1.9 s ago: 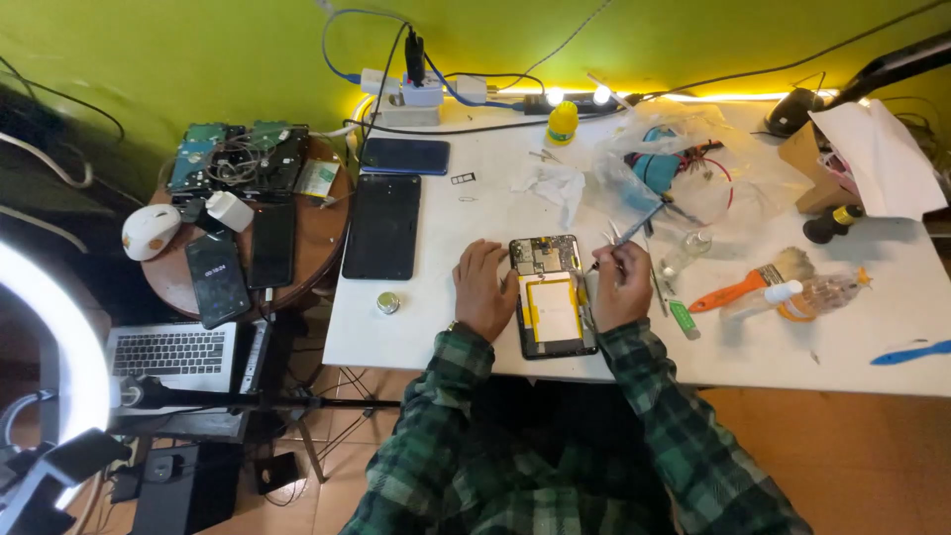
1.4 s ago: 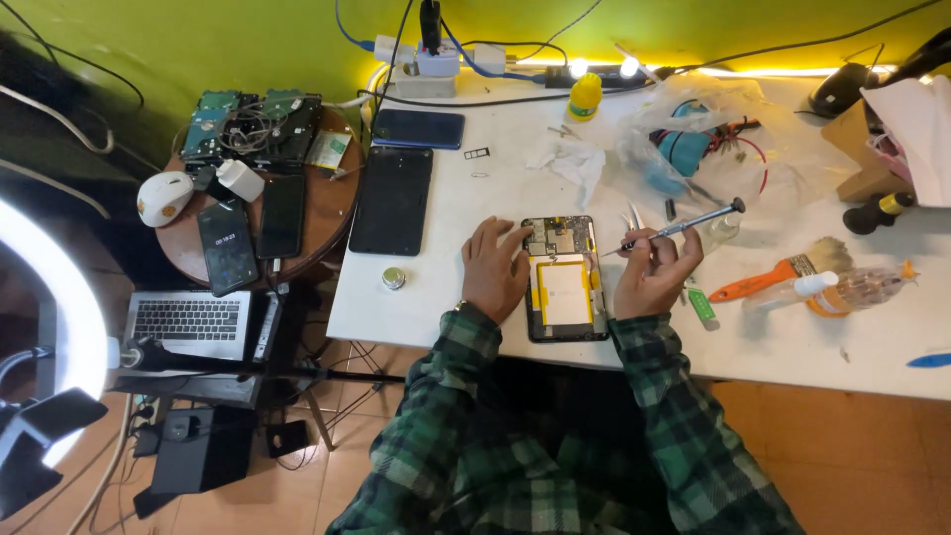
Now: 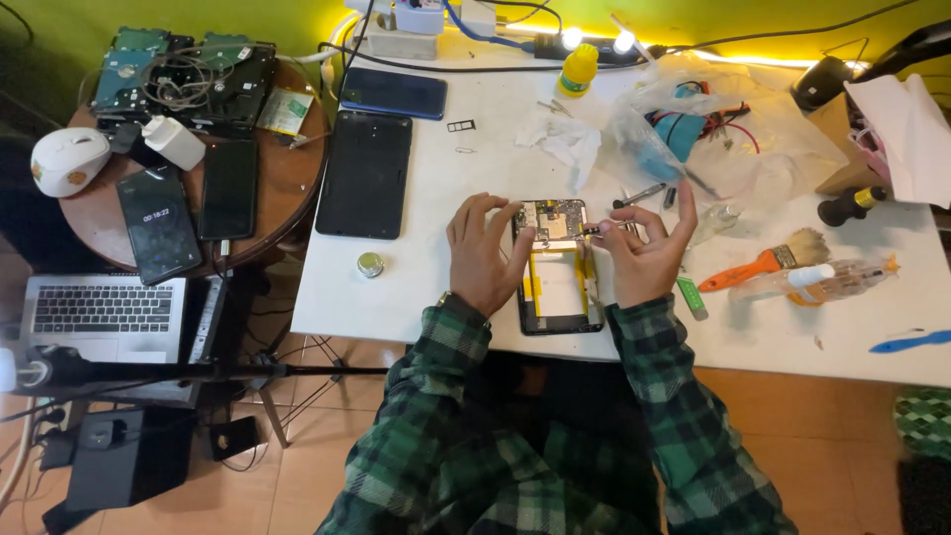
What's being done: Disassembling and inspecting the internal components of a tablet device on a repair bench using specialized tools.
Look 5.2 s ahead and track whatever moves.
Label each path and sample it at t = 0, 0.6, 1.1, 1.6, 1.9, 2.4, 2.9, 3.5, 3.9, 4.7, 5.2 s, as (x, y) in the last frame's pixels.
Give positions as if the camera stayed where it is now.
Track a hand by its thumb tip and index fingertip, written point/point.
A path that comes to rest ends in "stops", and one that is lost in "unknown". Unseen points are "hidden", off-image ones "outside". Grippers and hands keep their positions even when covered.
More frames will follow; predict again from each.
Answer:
precision screwdriver: (640, 195) (625, 207) (614, 203) (577, 213) (581, 213) (587, 215) (583, 216) (571, 203) (568, 203) (529, 185) (532, 186)
left hand: (529, 229)/(519, 208) (515, 223)/(522, 214) (508, 226)/(517, 213) (532, 231)/(533, 220) (534, 232)/(536, 222) (537, 235)/(537, 224) (539, 243)/(538, 224) (534, 250)/(520, 227) stops
right hand: (608, 224)/(693, 188) (632, 202)/(622, 185) (636, 191)/(649, 172) (611, 211)/(626, 200) (611, 211)/(625, 198) (605, 211)/(639, 194) (570, 220)/(644, 187) (570, 203)/(632, 160) (566, 204)/(624, 160) (510, 185)/(535, 140) (521, 187)/(539, 138)

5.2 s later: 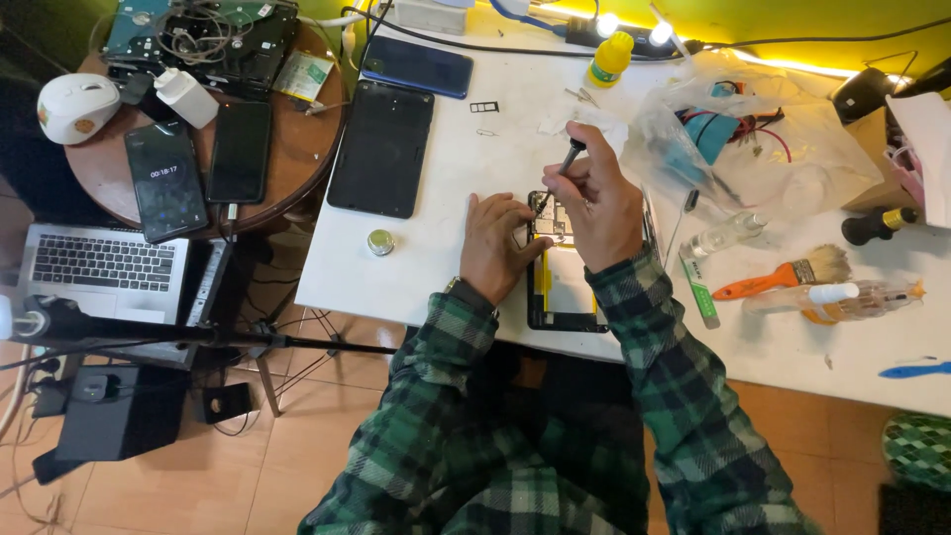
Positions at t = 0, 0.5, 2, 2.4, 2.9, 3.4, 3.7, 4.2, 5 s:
precision screwdriver: (560, 174) (562, 175) (561, 175) (562, 169) (562, 173) (562, 170) (570, 170) (586, 177) (635, 200)
left hand: (551, 244)/(533, 219) (543, 238)/(532, 220) (521, 219)/(527, 213) (523, 221)/(529, 216) (523, 221)/(528, 218) (522, 221)/(529, 217) (522, 221)/(528, 216) (533, 222)/(532, 219) (493, 200)/(489, 205)
right hand: (549, 173)/(573, 123) (560, 171)/(587, 120) (544, 177)/(579, 121) (559, 169)/(581, 114) (553, 174)/(580, 118) (567, 170)/(587, 111) (577, 170)/(604, 110) (595, 179)/(629, 116) (638, 202)/(710, 161)

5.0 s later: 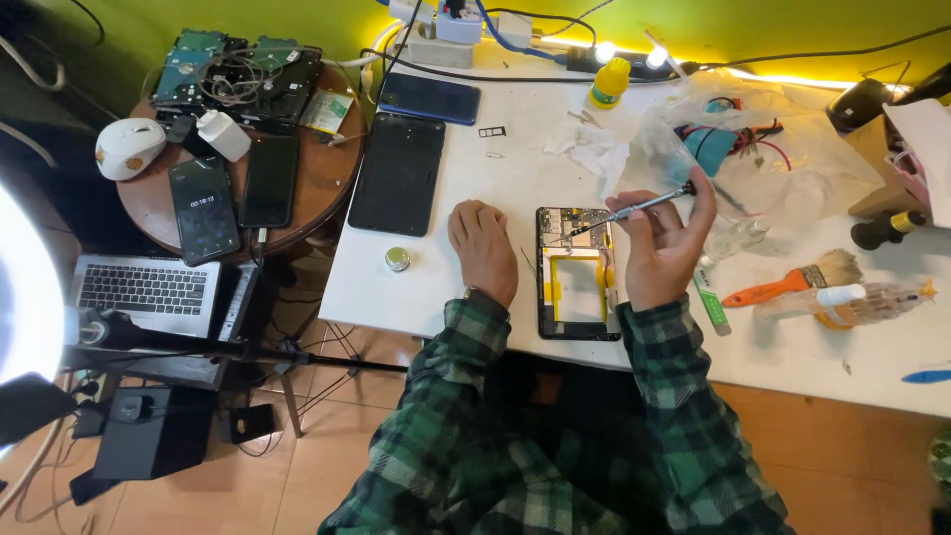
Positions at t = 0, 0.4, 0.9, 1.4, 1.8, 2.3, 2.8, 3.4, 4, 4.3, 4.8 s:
precision screwdriver: (632, 210) (644, 187) (588, 172) (588, 171) (585, 172) (561, 170) (556, 159) stops
left hand: (501, 218)/(497, 222) (524, 226)/(523, 215) (531, 230)/(527, 219) (527, 231)/(532, 224) (526, 232)/(529, 222) (539, 236)/(530, 220) (541, 236)/(524, 230) (514, 230)/(509, 209) (484, 249)/(498, 207) (487, 245)/(504, 213) (490, 242)/(504, 212)
right hand: (635, 211)/(700, 171) (644, 190)/(712, 160) (589, 174)/(633, 138) (591, 173)/(634, 137) (589, 173)/(630, 137) (548, 171)/(583, 123) (552, 153)/(568, 112) (557, 150)/(577, 108) stops

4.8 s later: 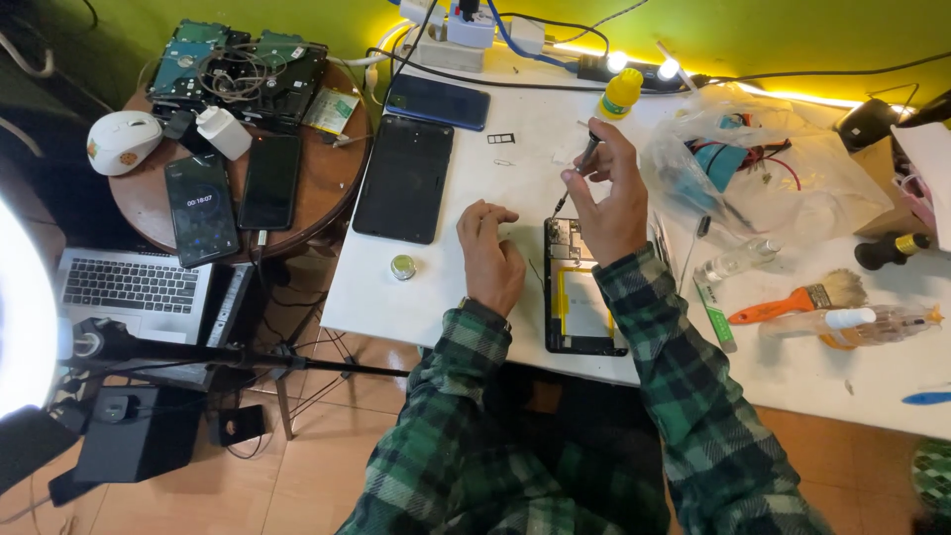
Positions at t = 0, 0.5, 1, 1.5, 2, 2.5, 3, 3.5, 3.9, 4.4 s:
precision screwdriver: (576, 174) (575, 172) (579, 173) (584, 172) (593, 173) (634, 183) (695, 200) (686, 202) stops
left hand: (499, 252)/(515, 223) (500, 252)/(515, 223) (501, 253)/(516, 223) (505, 247)/(515, 224) (535, 229)/(520, 219) (518, 226)/(515, 227) (505, 229)/(508, 227) (526, 229)/(516, 222) (581, 262)/(569, 239) (572, 253)/(556, 232)
right hand: (574, 170)/(599, 124) (562, 176)/(596, 120) (575, 174)/(605, 118) (584, 171)/(621, 118) (592, 174)/(654, 116) (624, 187)/(703, 144) (690, 197)/(780, 174) (682, 200)/(764, 176) (693, 205)/(776, 188) (690, 202)/(765, 180)

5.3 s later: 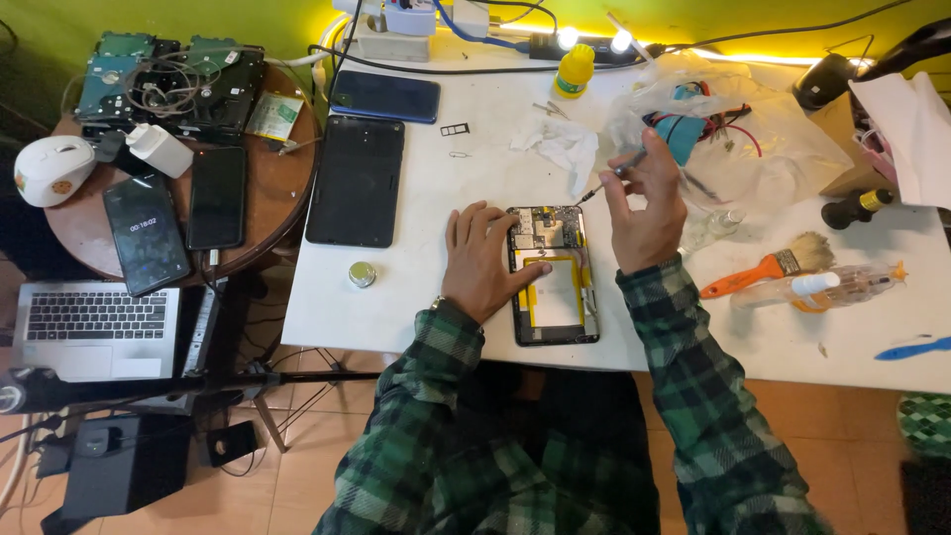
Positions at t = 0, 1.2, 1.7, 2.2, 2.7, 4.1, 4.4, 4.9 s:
precision screwdriver: (614, 175) (602, 165) (599, 162) (611, 156) (623, 160) (616, 160) (620, 163) (627, 155)
right hand: (609, 170)/(656, 132) (602, 152)/(629, 108) (586, 161)/(629, 107) (616, 152)/(640, 100) (612, 162)/(647, 108) (625, 157)/(643, 106) (614, 157)/(636, 110) (623, 156)/(642, 102)

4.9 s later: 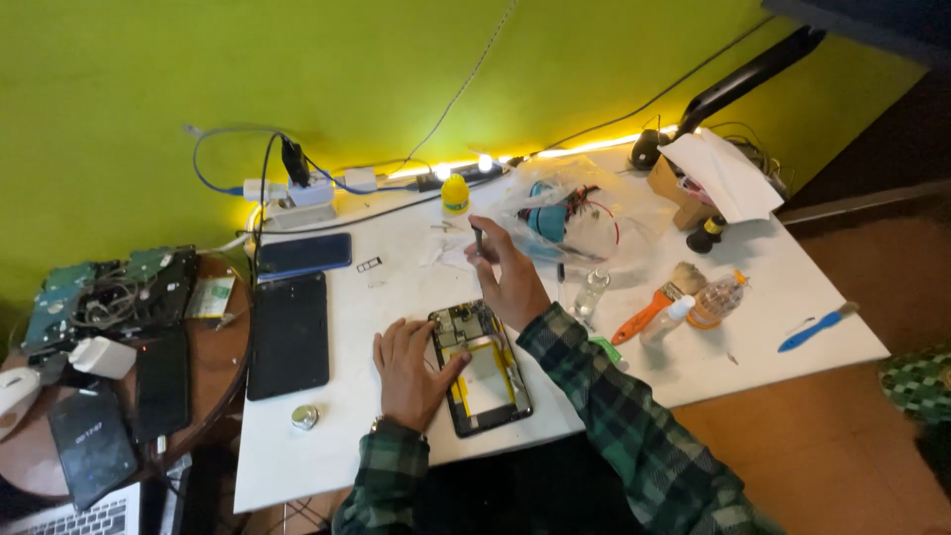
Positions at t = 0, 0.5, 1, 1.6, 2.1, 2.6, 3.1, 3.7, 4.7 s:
precision screwdriver: (481, 256) (482, 262) (481, 264) (474, 278) (488, 283) (510, 309) (514, 311) (529, 293) (545, 312)
left hand: (469, 354)/(430, 327) (466, 356)/(430, 327) (457, 350)/(427, 330) (448, 343)/(424, 325) (405, 336)/(401, 338) (393, 342)/(395, 343) (382, 348)/(385, 342) (474, 356)/(441, 326) (473, 355)/(430, 322)
right hand: (480, 257)/(475, 217) (476, 258)/(481, 220) (487, 261)/(491, 219) (473, 282)/(504, 232) (494, 277)/(539, 235) (521, 299)/(557, 265) (525, 298)/(559, 265) (530, 295)/(580, 273) (546, 314)/(600, 304)

